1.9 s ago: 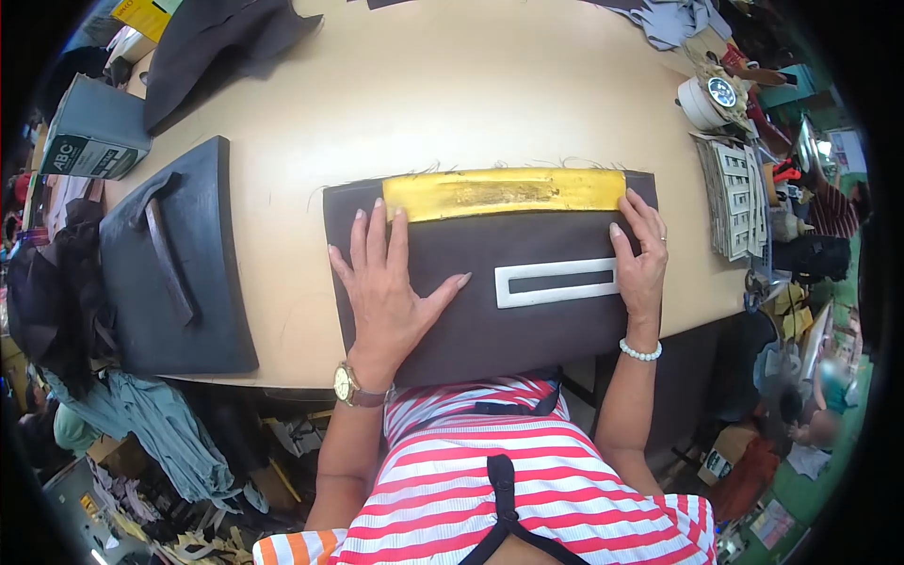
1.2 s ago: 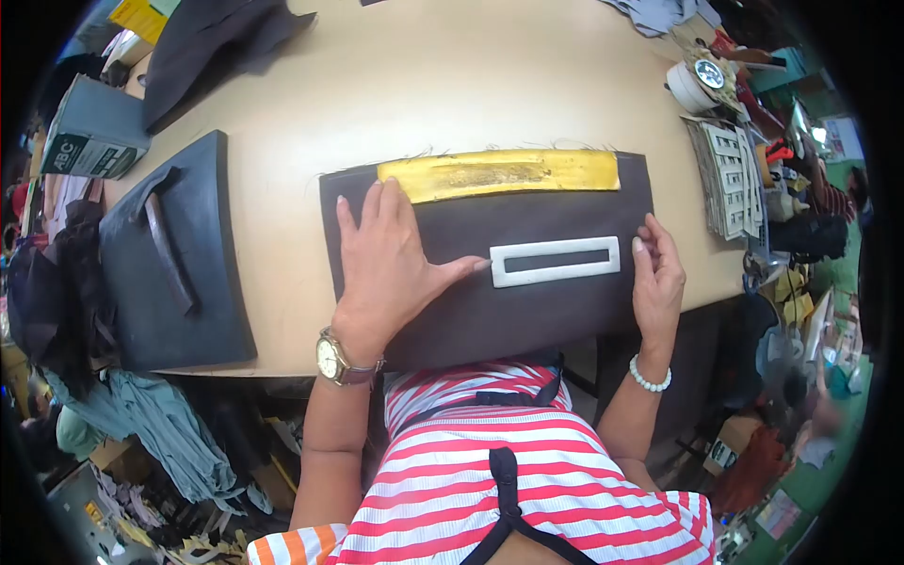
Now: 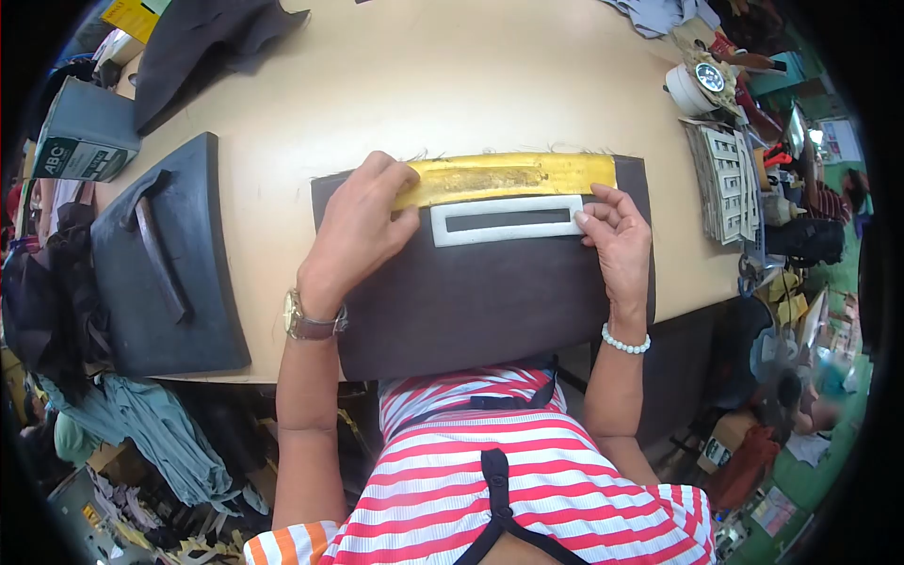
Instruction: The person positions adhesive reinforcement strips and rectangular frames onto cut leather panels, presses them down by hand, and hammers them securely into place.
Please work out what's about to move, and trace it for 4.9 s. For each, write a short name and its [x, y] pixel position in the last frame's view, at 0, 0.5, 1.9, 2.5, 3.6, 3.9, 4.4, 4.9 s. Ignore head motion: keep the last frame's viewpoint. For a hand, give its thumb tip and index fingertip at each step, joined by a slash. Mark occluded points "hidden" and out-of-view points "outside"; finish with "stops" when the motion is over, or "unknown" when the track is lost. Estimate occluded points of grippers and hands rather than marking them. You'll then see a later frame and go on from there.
yellow template strip: [501, 175] [501, 175] [501, 175] [501, 175] [496, 167] [513, 95] [537, 76] [537, 76]
dark brown panel: [487, 278] [487, 278] [487, 278] [487, 278] [487, 278] [487, 278] [480, 279] [156, 390]
white rectangular frame: [507, 219] [505, 220] [514, 216] [506, 218] [506, 218] [506, 218] [476, 228] [94, 382]
left hand: [412, 209]/[406, 185] [428, 226]/[413, 186] [415, 259]/[445, 231] [407, 258]/[447, 233] [402, 286]/[418, 250] [418, 289]/[415, 251] [345, 284]/[342, 273] [65, 444]/[60, 445]
right hand: [578, 213]/[590, 189] [578, 213]/[594, 192] [456, 263]/[457, 211] [591, 233]/[599, 191] [594, 200]/[605, 184] [529, 116]/[528, 90] [632, 232]/[633, 242] [210, 333]/[166, 336]

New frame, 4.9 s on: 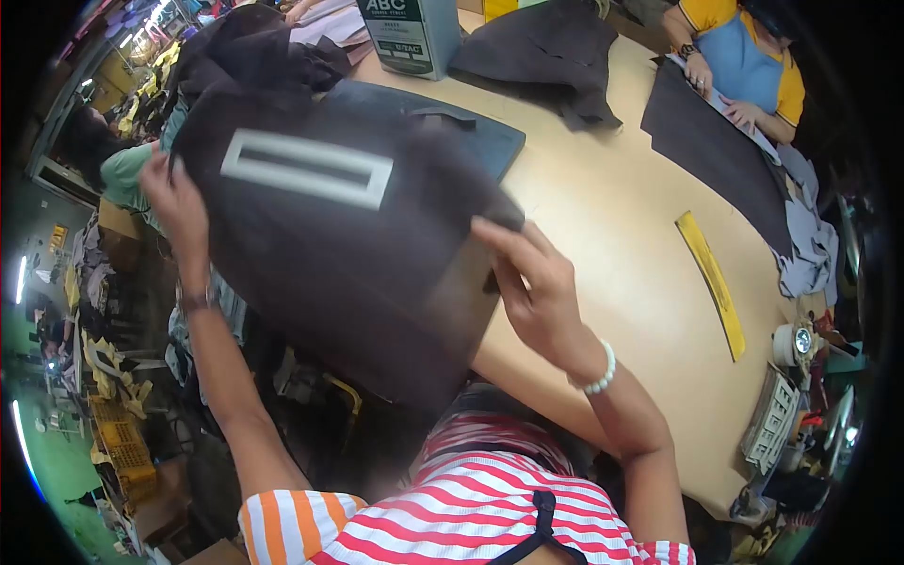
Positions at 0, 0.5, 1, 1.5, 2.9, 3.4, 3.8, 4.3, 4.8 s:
dark brown panel: [332, 240] [387, 196] [387, 201] [379, 195] [399, 188] [401, 183] [390, 187] [383, 196] [410, 189]
white rectangular frame: [307, 168] [390, 100] [402, 117] [394, 124] [403, 115] [409, 108] [404, 106] [404, 114] [420, 121]
hammer: [441, 116] [441, 116] [441, 116] [441, 116] hidden hidden hidden [485, 148] [509, 146]
left hand: [174, 162]/[165, 154] [303, 72]/[308, 60] [358, 119]/[346, 107] [334, 115]/[311, 109] [316, 96]/[306, 100] [379, 100]/[367, 79] [386, 120]/[378, 103] [389, 116]/[390, 97] [418, 127]/[380, 96]
right hand: [503, 262]/[483, 229] [485, 179]/[490, 138] [487, 176]/[495, 142] [458, 162]/[471, 135] [510, 136]/[519, 136] [514, 139]/[515, 145] [493, 169]/[491, 157] [472, 154]/[491, 137] [489, 152]/[501, 127]

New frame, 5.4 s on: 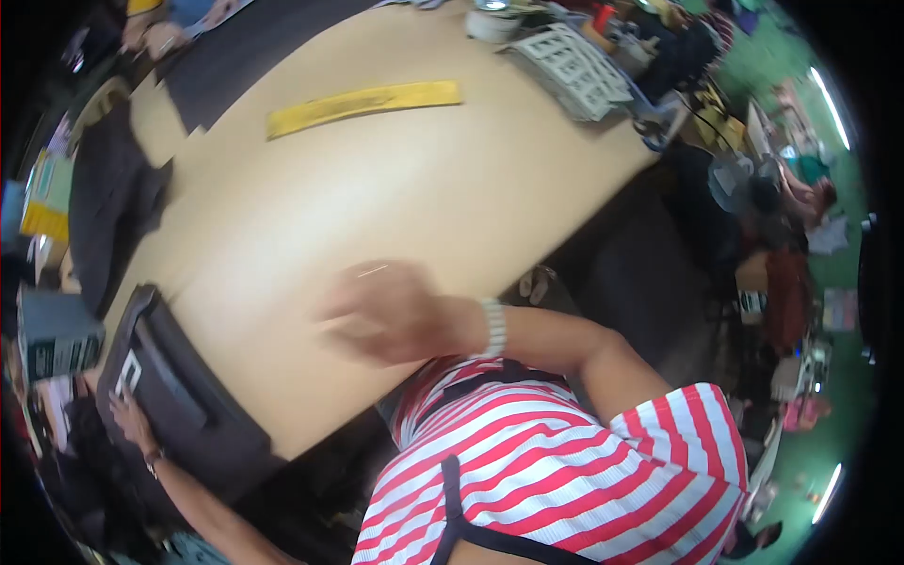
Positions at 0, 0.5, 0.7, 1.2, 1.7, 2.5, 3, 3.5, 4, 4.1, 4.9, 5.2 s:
dark brown panel: [643, 290] [643, 290] [657, 278] [642, 261] [459, 212] [308, 291] [396, 290] [404, 299] [381, 302] [375, 299] [395, 289] [395, 289]
left hand: [129, 389]/[111, 385] [154, 367]/[124, 371] [203, 356]/[157, 347] [331, 271]/[296, 227] [312, 273]/[302, 253] [158, 302]/[136, 294] [268, 316]/[246, 296] [285, 341]/[264, 326] [285, 371]/[264, 359] [286, 364]/[257, 353] [387, 299]/[323, 268] unknown
right hand: [327, 336]/[327, 320] [567, 220]/[580, 204] [564, 218]/[573, 200] [693, 206]/[683, 198] [370, 165]/[359, 135] [473, 105]/[472, 69] [511, 180]/[506, 166] [492, 175]/[476, 152] [411, 190]/[402, 145] [404, 181]/[395, 137] [357, 106]/[360, 78] [342, 104]/[350, 90]

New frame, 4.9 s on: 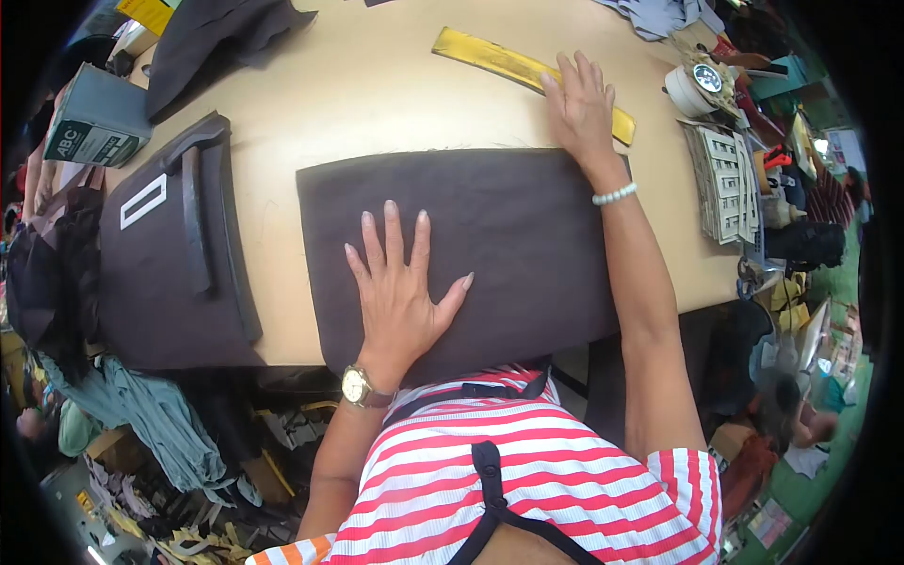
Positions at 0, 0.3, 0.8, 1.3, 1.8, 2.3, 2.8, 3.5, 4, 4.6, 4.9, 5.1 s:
yellow template strip: [537, 76] [533, 80] [459, 216] [473, 190] [470, 181] stops
right hand: [542, 82]/[558, 58] [531, 71]/[544, 63] [531, 193]/[542, 163] [593, 219]/[599, 192] [583, 220]/[592, 188] [577, 218]/[590, 187] [572, 220]/[584, 193] [572, 219]/[583, 190] [565, 215]/[581, 189] [713, 196]/[726, 188] [740, 223]/[746, 223] [766, 231]/[772, 221]

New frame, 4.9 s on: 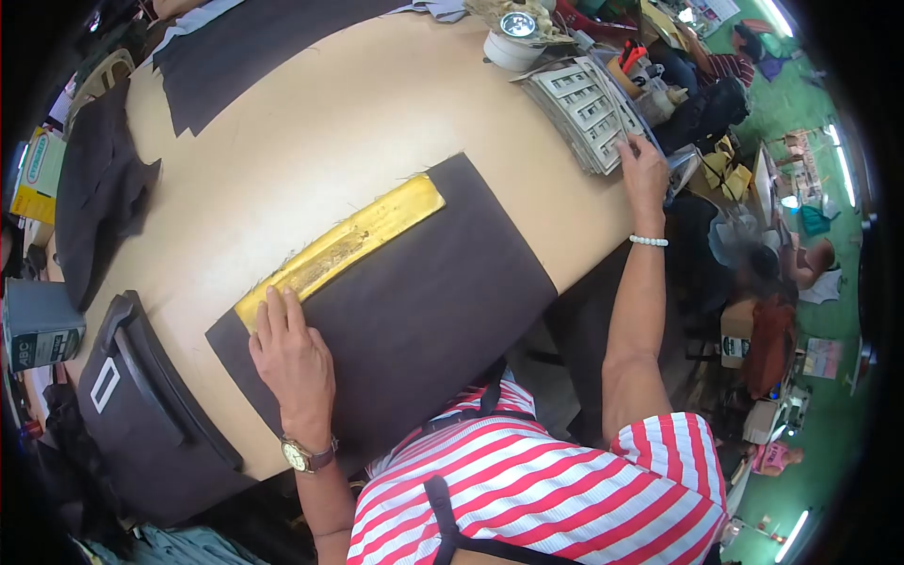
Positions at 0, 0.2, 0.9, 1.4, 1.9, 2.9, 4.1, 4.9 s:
white rectangular frame: [616, 110] [632, 110] [365, 288] [354, 289] stops
left hand: [297, 329]/[283, 287] [296, 329]/[287, 290] [281, 328]/[248, 268] [290, 330]/[249, 267] [291, 329]/[253, 266] [299, 359]/[308, 324] [289, 370]/[307, 335] [330, 356]/[292, 324]
right hand: [620, 140]/[628, 136] [649, 133]/[650, 119] [404, 247]/[401, 214] [402, 245]/[401, 213] [412, 246]/[421, 211] [344, 330]/[315, 301] [363, 356]/[359, 306] [373, 277]/[365, 235]

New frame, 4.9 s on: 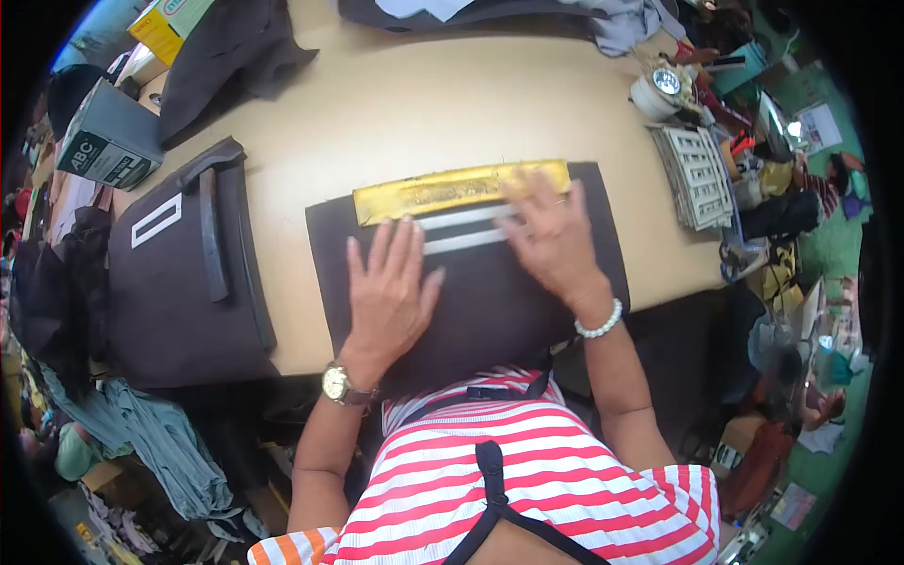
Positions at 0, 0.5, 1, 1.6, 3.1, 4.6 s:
hammer: [210, 226] [210, 226] [210, 226] [210, 226] [234, 196] [201, 238]
dark brown panel: [470, 280] [470, 280] [315, 371] [198, 348] [194, 298] [180, 286]
white rectangular frame: [466, 227] [466, 227] [267, 356] [138, 268] [159, 222] [148, 224]
left hand: [432, 274]/[413, 230] [341, 272]/[304, 252] [163, 456]/[160, 452] [95, 315]/[88, 295] [187, 203]/[150, 205] [175, 204]/[143, 204]
right hand: [502, 222]/[508, 187] [595, 177]/[620, 163] [443, 199]/[449, 170] [216, 243]/[194, 205] [201, 224]/[215, 151] [700, 301]/[696, 300]

